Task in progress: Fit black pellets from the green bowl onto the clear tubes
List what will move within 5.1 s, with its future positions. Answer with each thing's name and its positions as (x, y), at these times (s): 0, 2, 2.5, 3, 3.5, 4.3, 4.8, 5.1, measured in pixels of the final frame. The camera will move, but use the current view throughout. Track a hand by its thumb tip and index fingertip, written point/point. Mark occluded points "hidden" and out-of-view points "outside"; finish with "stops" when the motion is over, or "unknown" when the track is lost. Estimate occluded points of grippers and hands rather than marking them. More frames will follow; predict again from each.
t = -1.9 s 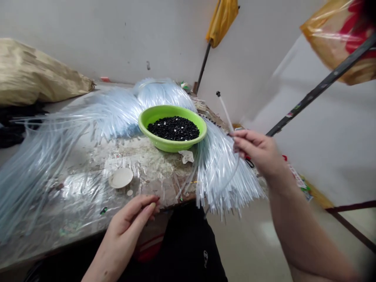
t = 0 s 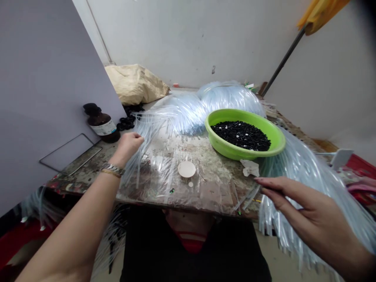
clear plastic tube: (139, 150) hidden hidden (133, 211) (159, 208) (174, 211) (174, 214) (174, 214)
small black pellet: hidden hidden hidden hidden (238, 134) (196, 194) (193, 198) (191, 201)
right hand: (267, 193)/(256, 184) (245, 164)/(239, 164) (238, 142)/(234, 139) (237, 146)/(233, 145) (239, 135)/(234, 132) (198, 195)/(199, 194) (194, 200)/(195, 201) (195, 201)/(193, 203)

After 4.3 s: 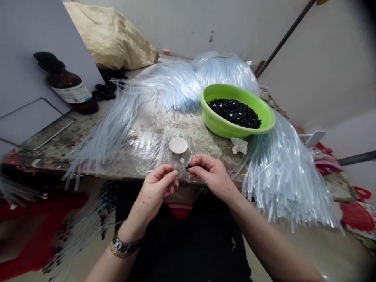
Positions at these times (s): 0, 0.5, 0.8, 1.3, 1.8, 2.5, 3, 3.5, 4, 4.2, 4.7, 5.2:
small black pellet: (187, 168) (184, 171) (182, 174) (183, 171) (183, 172) (186, 146) (182, 142) (180, 147) (182, 154) (182, 163) (183, 168) (184, 172)
left hand: (179, 173)/(177, 172) (182, 176)/(181, 176) (182, 176)/(181, 178) (182, 175)/(182, 177) (183, 175)/(181, 180) (174, 172)/(177, 173) (173, 172)/(175, 175) (171, 172)/(174, 174) (174, 172)/(176, 177) (177, 173)/(179, 177) (180, 176)/(181, 184) (179, 179)/(182, 184)
right hand: (190, 169)/(190, 168) (185, 173)/(186, 174) (186, 174)/(184, 176) (186, 171)/(186, 173) (186, 173)/(184, 176) (189, 144)/(187, 146) (185, 144)/(186, 146) (182, 144)/(180, 148) (184, 153)/(181, 156) (185, 162)/(183, 165) (187, 167)/(185, 171) (189, 171)/(188, 176)

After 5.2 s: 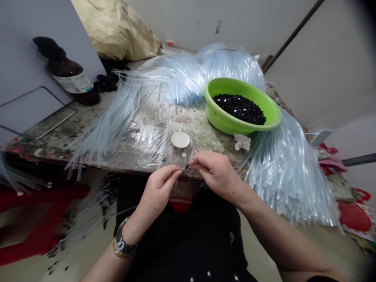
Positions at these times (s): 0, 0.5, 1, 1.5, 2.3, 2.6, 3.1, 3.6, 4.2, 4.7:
clear plastic tube: (166, 183) (167, 184) (167, 185) (168, 185) (171, 186) (172, 186) (179, 183) (324, 160) (326, 117) (297, 125)
small black pellet: (186, 166) (186, 171) (189, 170) (190, 170) (190, 174) (190, 174) (185, 140) outside (326, 61) hidden
left hand: (181, 172)/(184, 178) (181, 174)/(186, 179) (184, 174)/(186, 182) (185, 174)/(188, 180) (188, 177)/(192, 183) (189, 176)/(192, 183) (191, 154)/(187, 151) (193, 164)/(186, 158) (177, 177)/(175, 172) unknown
right hand: (191, 164)/(190, 170) (193, 170)/(190, 177) (195, 168)/(191, 168) (197, 170)/(193, 174) (198, 174)/(193, 179) (198, 174)/(194, 180) (172, 198)/(171, 195) (328, 158)/(314, 151) (330, 94)/(321, 96) (287, 105)/(286, 105)

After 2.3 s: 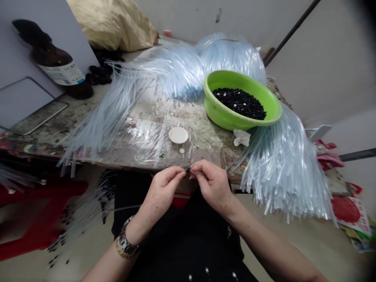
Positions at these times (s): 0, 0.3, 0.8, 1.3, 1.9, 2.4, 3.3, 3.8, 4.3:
clear plastic tube: (169, 183) (170, 182) (176, 180) (328, 156) (328, 112) (297, 120) hidden hidden hidden
small black pellet: (188, 170) (188, 170) (182, 134) outside (331, 52) hidden hidden hidden hidden
left hand: (185, 173)/(190, 179) (187, 173)/(190, 179) (189, 149)/(184, 146) (191, 160)/(184, 153) (175, 173)/(173, 168) unknown
right hand: (196, 171)/(191, 175) (196, 170)/(192, 176) (170, 195)/(168, 192) (332, 153)/(318, 146) (333, 87)/(324, 90) (288, 99)/(287, 99) (239, 138)/(242, 141) (240, 137)/(241, 137) (245, 141)/(239, 141)

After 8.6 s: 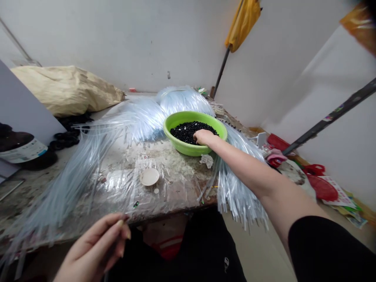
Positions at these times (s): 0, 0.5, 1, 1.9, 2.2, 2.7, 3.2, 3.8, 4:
small black pellet: hidden hidden (170, 181) (161, 197) (160, 198) (158, 197) (158, 198) (159, 191) (159, 180)
right hand: (194, 143)/(194, 139) (198, 134)/(197, 134) (174, 181)/(170, 182) (163, 197)/(164, 200) (163, 199)/(161, 202) (162, 196)/(159, 199) (161, 199)/(161, 199) (162, 189)/(161, 192) (163, 180)/(160, 182)

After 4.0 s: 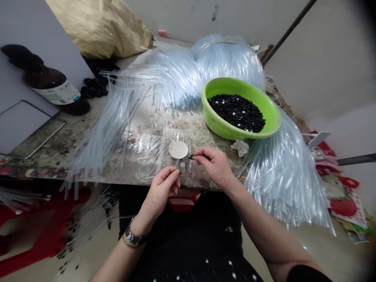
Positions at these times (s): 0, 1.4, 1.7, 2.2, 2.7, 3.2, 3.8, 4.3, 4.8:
clear plastic tube: (169, 185) (170, 186) (169, 186) (166, 187) (164, 188) stops
small black pellet: (190, 157) (183, 170) (187, 163) (186, 150) (183, 147) (182, 148) (179, 147) (179, 158) (180, 164)
left hand: (181, 171)/(180, 176) (182, 171)/(181, 177) (181, 171)/(181, 176) (175, 170)/(178, 175) (174, 171)/(177, 176) (174, 172)/(176, 177) (172, 170)/(175, 173) (174, 173)/(177, 173) (174, 173)/(179, 173)
right hand: (195, 157)/(192, 159) (187, 170)/(183, 172) (190, 162)/(187, 165) (189, 150)/(188, 152) (185, 149)/(187, 152) (184, 148)/(185, 151) (182, 145)/(179, 149) (182, 156)/(180, 160) (183, 164)/(182, 167)

